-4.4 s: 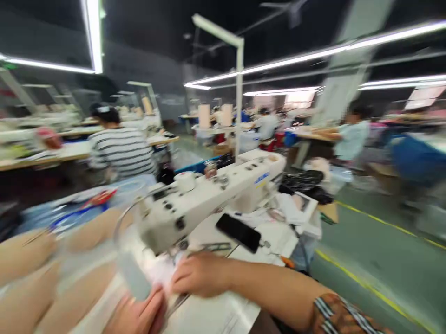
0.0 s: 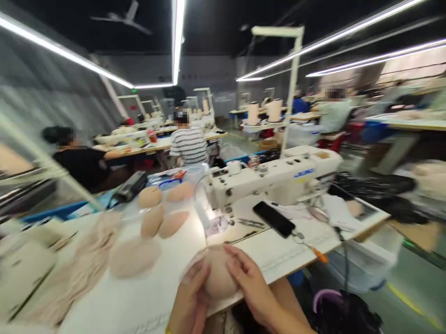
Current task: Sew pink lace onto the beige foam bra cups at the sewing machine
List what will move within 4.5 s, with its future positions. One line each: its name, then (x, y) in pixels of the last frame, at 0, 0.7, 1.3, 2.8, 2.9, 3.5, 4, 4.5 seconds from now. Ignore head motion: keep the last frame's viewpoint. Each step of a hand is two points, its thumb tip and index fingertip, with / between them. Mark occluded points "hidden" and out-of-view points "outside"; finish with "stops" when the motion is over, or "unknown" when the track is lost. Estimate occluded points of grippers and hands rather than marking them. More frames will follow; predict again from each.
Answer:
beige bra cup with pink lace: (218, 271) (215, 273) (218, 271) (226, 256) (222, 265) (234, 258) (236, 256) (229, 251)
left hand: (208, 262)/(210, 254) (205, 260)/(209, 253) (212, 254)/(212, 248) (224, 251)/(225, 246) (214, 274)/(215, 270) (219, 266)/(227, 264) (222, 264)/(229, 264) (218, 257)/(219, 258)
right hand: (227, 264)/(222, 251) (228, 266)/(228, 246) (228, 266)/(233, 245) (219, 244)/(215, 246) (219, 240)/(221, 242) (232, 232)/(227, 237) stops

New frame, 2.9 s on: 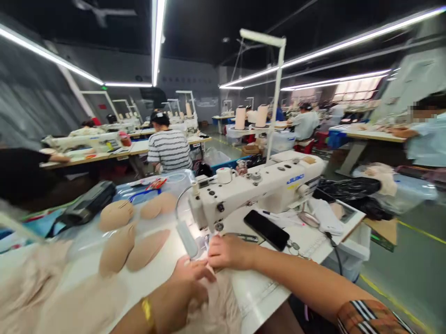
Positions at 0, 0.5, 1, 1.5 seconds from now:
beige bra cup with pink lace: (216, 297) (229, 284) (232, 280) (223, 276)
left hand: (206, 313)/(207, 307) (212, 297)/(222, 293) (215, 295)/(224, 293) (210, 286)/(212, 287)
right hand: (210, 262)/(213, 265) (224, 249)/(219, 256) stops

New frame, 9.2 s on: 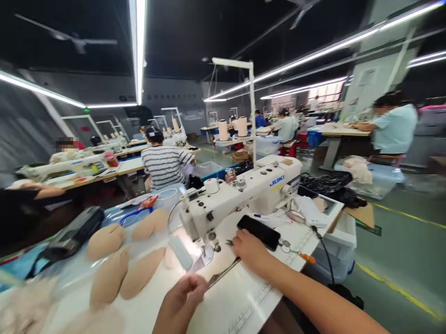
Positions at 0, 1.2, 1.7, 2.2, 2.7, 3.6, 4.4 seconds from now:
dark metal thread snips: (231, 243) (211, 279) (210, 283) (213, 280) (214, 282) stops
right hand: (234, 247)/(235, 249) (205, 284)/(206, 279) (206, 285)/(205, 281) (203, 287)/(205, 286) (205, 289)/(206, 288) (207, 289)/(208, 296) (208, 291)/(208, 294)

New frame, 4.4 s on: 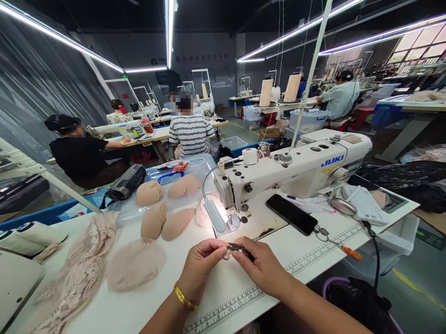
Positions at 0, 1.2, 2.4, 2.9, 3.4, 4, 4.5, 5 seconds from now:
dark metal thread snips: (241, 250) (235, 250) hidden (241, 246) (237, 251) (236, 250) (247, 250) (263, 245)

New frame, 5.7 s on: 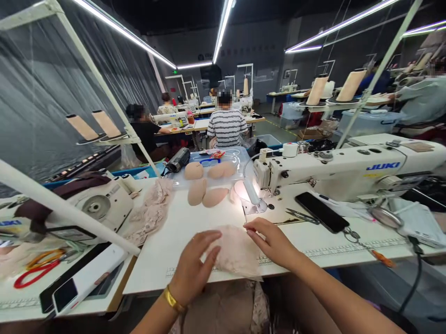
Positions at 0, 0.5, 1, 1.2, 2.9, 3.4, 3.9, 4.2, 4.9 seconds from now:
sheer pink mesh fabric piece: (236, 250) (234, 254) (234, 253) (230, 255) hidden hidden (233, 215) (226, 210) (226, 211)
left hand: (216, 248)/(222, 236) (211, 238)/(212, 235) (217, 232)/(216, 235) (221, 229)/(214, 236) unknown
right hand: (250, 230)/(244, 230) (224, 237)/(221, 235) (235, 232)/(239, 233) (239, 233)/(245, 233) (235, 213)/(238, 208) unknown

